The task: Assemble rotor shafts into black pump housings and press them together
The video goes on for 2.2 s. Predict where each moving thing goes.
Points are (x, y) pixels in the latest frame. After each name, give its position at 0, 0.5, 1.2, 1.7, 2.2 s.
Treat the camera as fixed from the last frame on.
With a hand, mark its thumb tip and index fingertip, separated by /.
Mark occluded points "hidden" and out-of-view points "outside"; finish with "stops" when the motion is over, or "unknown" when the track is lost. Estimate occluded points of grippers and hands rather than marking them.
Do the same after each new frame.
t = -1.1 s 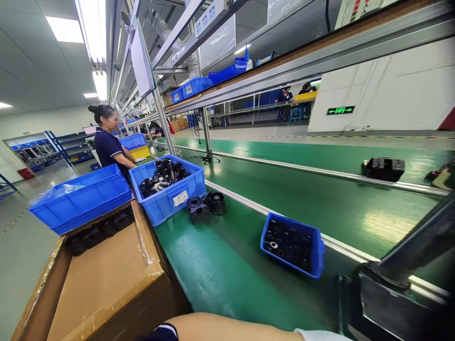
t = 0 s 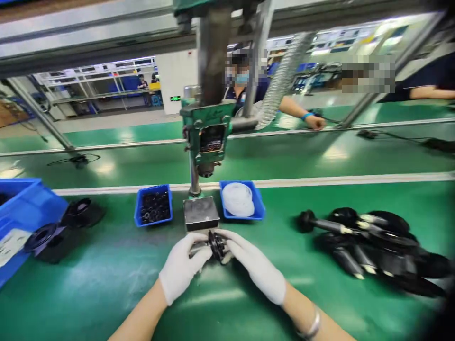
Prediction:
right hand: (229, 241)/(216, 232) (227, 240)/(215, 236) (232, 235)/(221, 230) (223, 257)/(218, 235) (233, 255)/(225, 236)

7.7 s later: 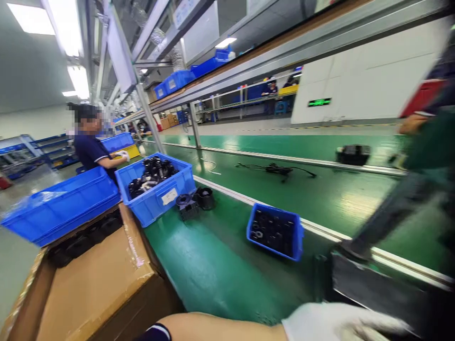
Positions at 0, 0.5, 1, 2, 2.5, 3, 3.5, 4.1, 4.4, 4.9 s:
black pump housing: (188, 207) (188, 207) (188, 207) (188, 207) (193, 220) (236, 265) (276, 321) (283, 338) outside outside

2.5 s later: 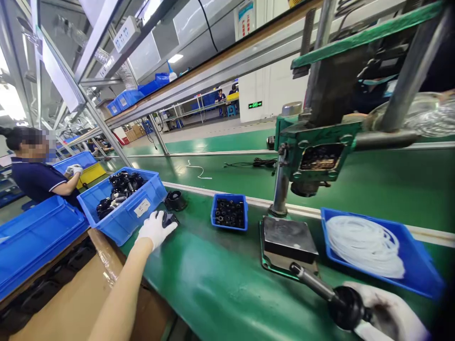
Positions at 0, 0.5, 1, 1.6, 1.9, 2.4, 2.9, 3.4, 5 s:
rotor shaft with black impeller: (340, 306) (332, 308) (348, 307) (351, 315) (363, 324) outside outside (288, 314) (302, 314)
black pump housing: (168, 223) (208, 250) (235, 279) (239, 289) (242, 295) (242, 310) (266, 335) (283, 322) (305, 331)
left hand: (172, 223)/(163, 212) (213, 265)/(203, 236) (233, 298)/(234, 255) (247, 298)/(243, 287) (249, 286)/(244, 276) (225, 274)/(234, 270) (257, 322)/(259, 303) (278, 272)/(288, 280) outside/(273, 264)

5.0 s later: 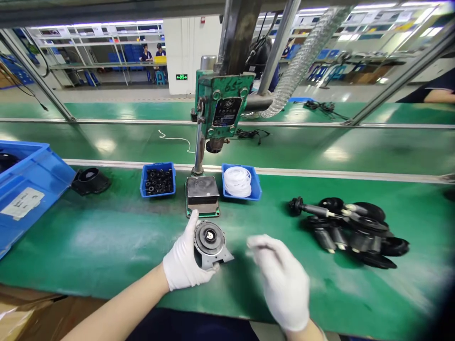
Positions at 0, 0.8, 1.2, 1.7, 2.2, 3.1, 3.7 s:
rotor shaft with black impeller: (210, 236) (219, 236) (225, 242) (212, 236) (214, 239) (215, 229) (217, 225)
black pump housing: (211, 246) (219, 249) (219, 251) (210, 245) (214, 247) (216, 240) (218, 233)
left hand: (216, 266)/(194, 211) (177, 222)/(158, 193) (186, 230)/(176, 201) (220, 265)/(198, 211) (216, 269)/(200, 212) (206, 239)/(214, 225) (226, 245)/(206, 206)
right hand: (245, 250)/(232, 234) (219, 260)/(209, 245) (213, 262)/(203, 246) (232, 241)/(225, 224) (267, 229)/(249, 236) (225, 238)/(218, 222) (259, 222)/(246, 213)

